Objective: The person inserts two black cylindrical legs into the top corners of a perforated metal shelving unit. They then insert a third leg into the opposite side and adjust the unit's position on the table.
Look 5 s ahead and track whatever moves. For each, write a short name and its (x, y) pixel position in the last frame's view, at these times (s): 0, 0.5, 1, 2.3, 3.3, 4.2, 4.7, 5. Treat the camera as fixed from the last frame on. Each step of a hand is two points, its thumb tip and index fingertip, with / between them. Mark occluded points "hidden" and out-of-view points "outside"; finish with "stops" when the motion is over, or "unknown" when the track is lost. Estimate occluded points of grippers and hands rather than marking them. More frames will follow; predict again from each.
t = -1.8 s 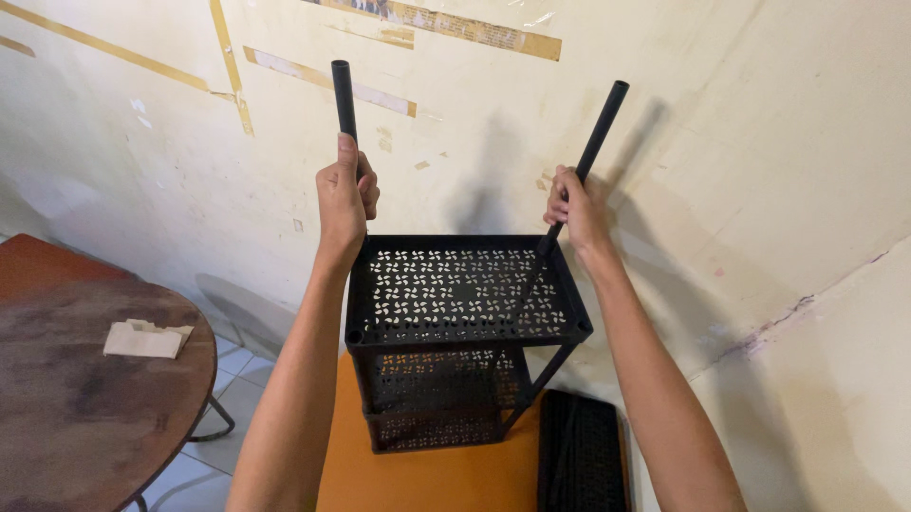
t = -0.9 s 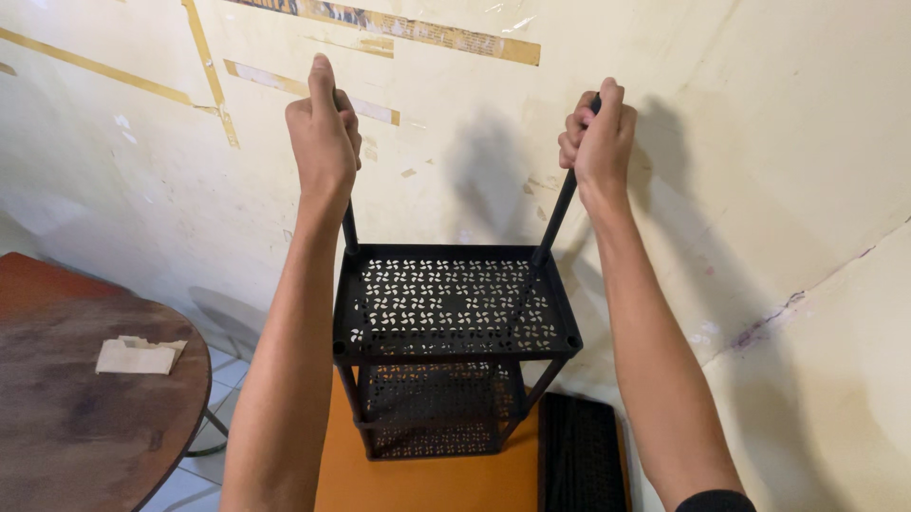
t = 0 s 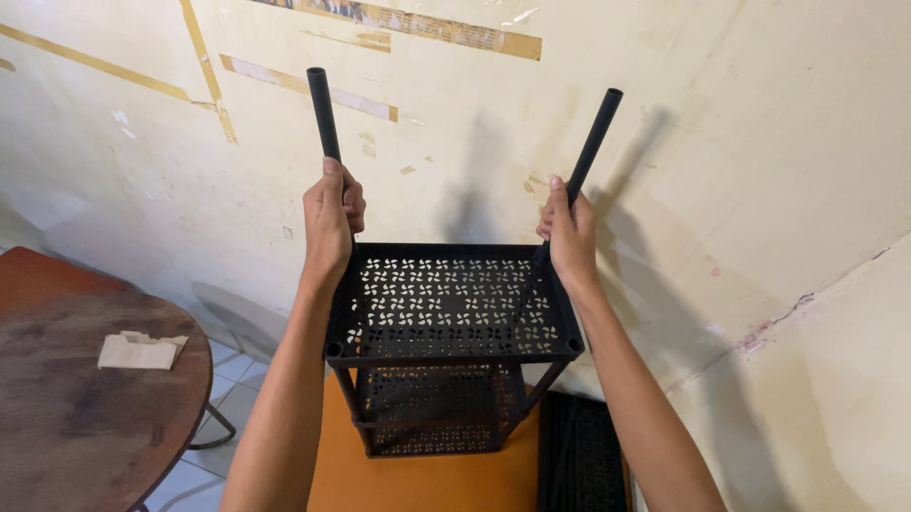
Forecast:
black perforated shelving unit: (447, 350) (448, 355) (446, 354) (428, 343) (443, 352) (448, 354) (445, 363) (450, 363)
left hand: (328, 160)/(345, 202) (323, 159)/(338, 210) (333, 171)/(353, 210) (331, 168)/(353, 201) (338, 176)/(347, 214) (337, 185)/(347, 224) (314, 94)/(332, 128) (300, 57)/(319, 128)
right hand: (557, 181)/(556, 211) (552, 193)/(567, 224) (558, 189)/(564, 220) (555, 182)/(546, 206) (553, 188)/(563, 222) (545, 182)/(562, 216) (625, 94)/(588, 122) (621, 85)/(606, 135)

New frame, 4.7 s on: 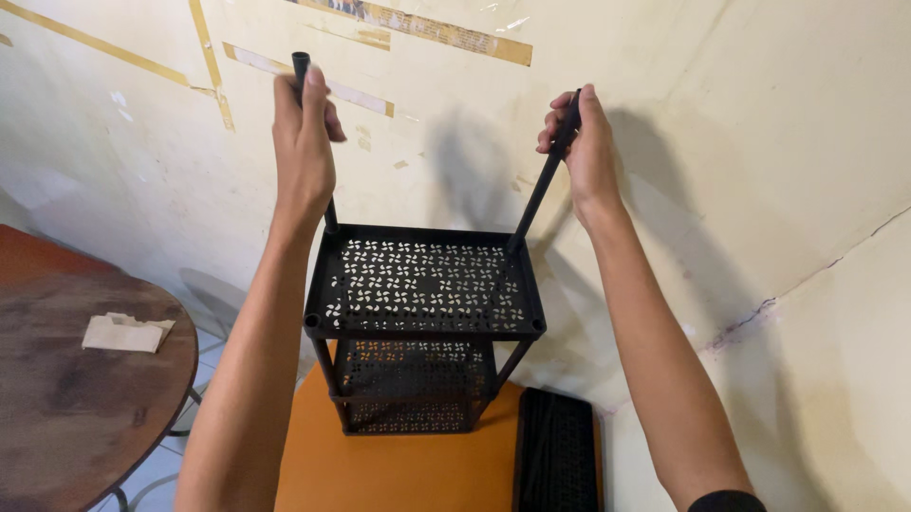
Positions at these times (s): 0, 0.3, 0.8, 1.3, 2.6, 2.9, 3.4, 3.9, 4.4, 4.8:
left hand: (308, 74)/(325, 108) (297, 40)/(312, 107) (301, 41)/(310, 101) (341, 96)/(333, 129) (341, 145)/(333, 181) stops
right hand: (592, 91)/(560, 116) (591, 83)/(577, 129) (579, 112)/(551, 134) (530, 181)/(525, 201) (541, 145)/(529, 160) (586, 70)/(555, 112) (574, 76)/(572, 117) (518, 185)/(515, 208) (512, 183)/(521, 207) (574, 93)/(558, 123)

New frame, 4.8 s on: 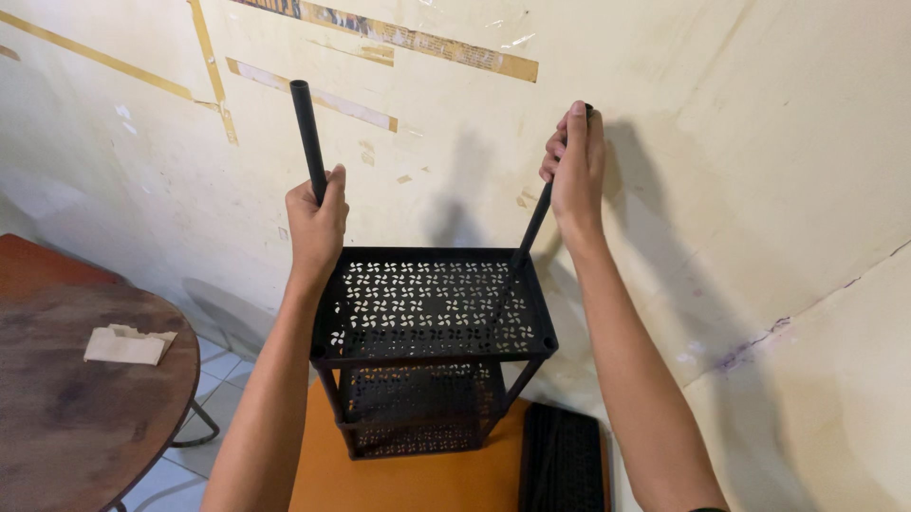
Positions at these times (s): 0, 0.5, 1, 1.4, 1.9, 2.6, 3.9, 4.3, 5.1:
left hand: (341, 169)/(333, 208) (342, 170)/(331, 208) (346, 168)/(332, 206) (343, 167)/(334, 206) (346, 168)/(333, 207) (345, 170)/(333, 207) (306, 54)/(330, 114) (313, 66)/(314, 118) (301, 58)/(308, 118)
right hand: (582, 109)/(564, 139) (601, 110)/(573, 156) (541, 181)/(559, 213) (523, 197)/(534, 199) (524, 193)/(543, 218) (524, 190)/(537, 210) (593, 100)/(593, 144) (594, 100)/(594, 147) (570, 133)/(565, 163)

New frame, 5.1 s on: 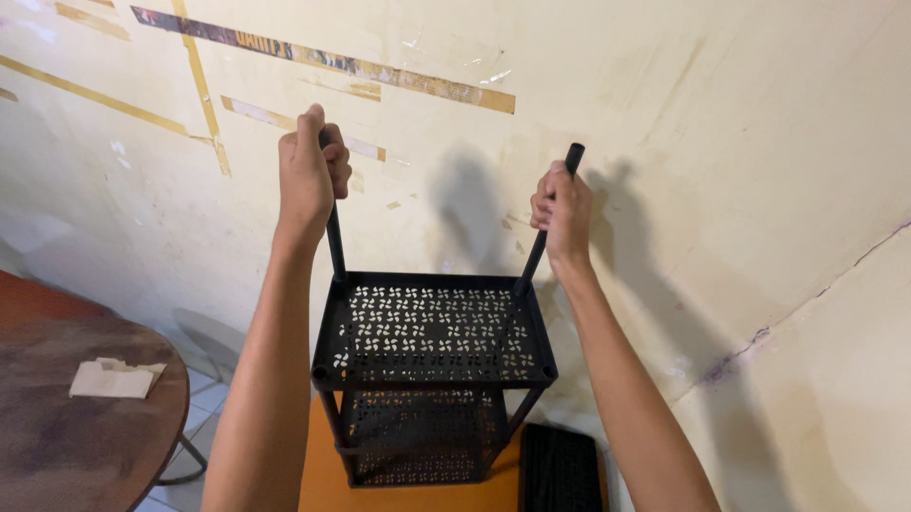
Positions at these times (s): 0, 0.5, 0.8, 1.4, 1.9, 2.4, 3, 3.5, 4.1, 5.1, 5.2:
left hand: (309, 109)/(315, 161) (303, 116)/(320, 171) (316, 180)/(343, 211) (315, 177)/(335, 223) (319, 182)/(336, 227) (322, 177)/(345, 221) (323, 102)/(321, 145) (315, 108)/(320, 155) (339, 134)/(314, 129) (437, 295)/(424, 275) (436, 294)/(425, 276)
right hand: (558, 168)/(554, 195) (530, 222)/(552, 253) (531, 216)/(544, 251) (531, 228)/(529, 243) (522, 229)/(537, 259) (596, 133)/(567, 173) (576, 127)/(572, 174) (586, 127)/(570, 174) (593, 135)/(569, 176) (525, 234)/(543, 264) (525, 235)/(546, 263)

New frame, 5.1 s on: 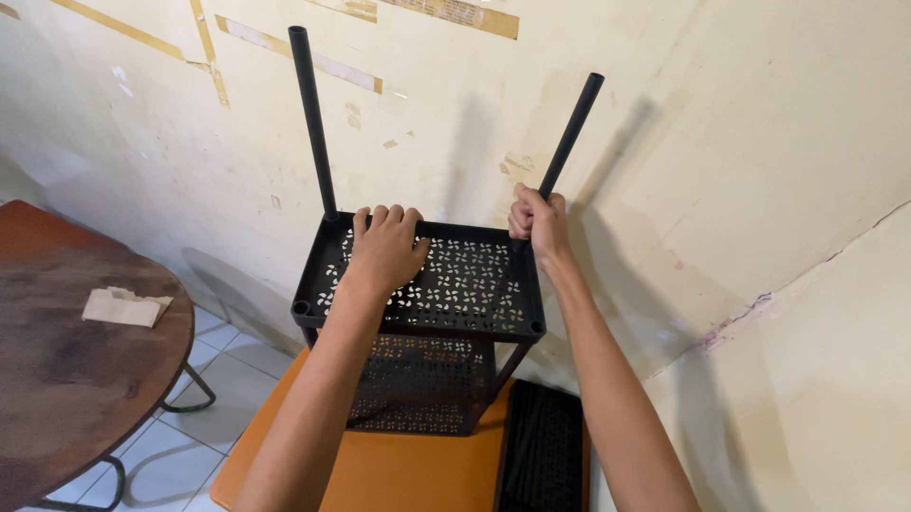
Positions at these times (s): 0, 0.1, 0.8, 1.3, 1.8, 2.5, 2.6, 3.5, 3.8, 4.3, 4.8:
black cylindrical leg: (315, 125) (315, 125) (315, 125) (315, 125) (323, 139) (338, 126) (339, 121) (342, 118) stops
black perforated shelving unit: (417, 326) (419, 327) (418, 332) (418, 333) (413, 332) (413, 326) (413, 321) (404, 313) stops
left hand: (426, 242)/(414, 221) (425, 241)/(416, 223) (424, 242)/(415, 223) (408, 209)/(402, 188) (327, 181)/(294, 154) (332, 182)/(332, 166) (332, 179)/(334, 164) (331, 177)/(331, 157) (334, 184)/(336, 156) (329, 183)/(331, 163) (334, 180)/(327, 157)
right hand: (521, 182)/(538, 215) (521, 184)/(541, 215) (540, 165)/(538, 191) (508, 200)/(540, 180) (428, 260)/(454, 218) (434, 267)/(465, 218) (434, 263)/(470, 212) (414, 284)/(465, 215) stops

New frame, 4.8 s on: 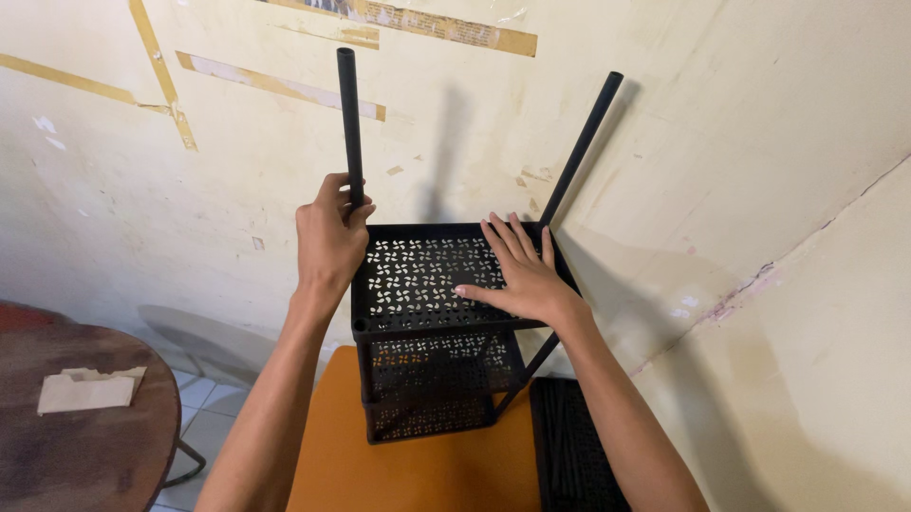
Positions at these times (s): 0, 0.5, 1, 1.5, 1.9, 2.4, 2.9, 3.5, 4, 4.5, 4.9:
black perforated shelving unit: (451, 330) (448, 329) (447, 329) (447, 328) (445, 328) (446, 327) (446, 328) (451, 330) (470, 335) (484, 340) (480, 337)
left hand: (365, 206)/(355, 183) (361, 208)/(365, 184) (361, 205)/(357, 182) (362, 213)/(363, 189) (364, 213)/(357, 186) (359, 209)/(354, 183) (358, 207)/(359, 184) (368, 182)/(363, 166) (363, 113)/(338, 88) (328, 27)/(345, 96) (320, 46)/(350, 98)
right hand: (457, 298)/(487, 223) (456, 297)/(486, 223) (455, 296)/(485, 222) (456, 295)/(485, 222) (456, 295)/(485, 221) (456, 296)/(485, 222) (455, 296)/(484, 222) (456, 299)/(485, 225) (579, 149)/(612, 118) (619, 64)/(598, 117) (622, 78)/(588, 114)

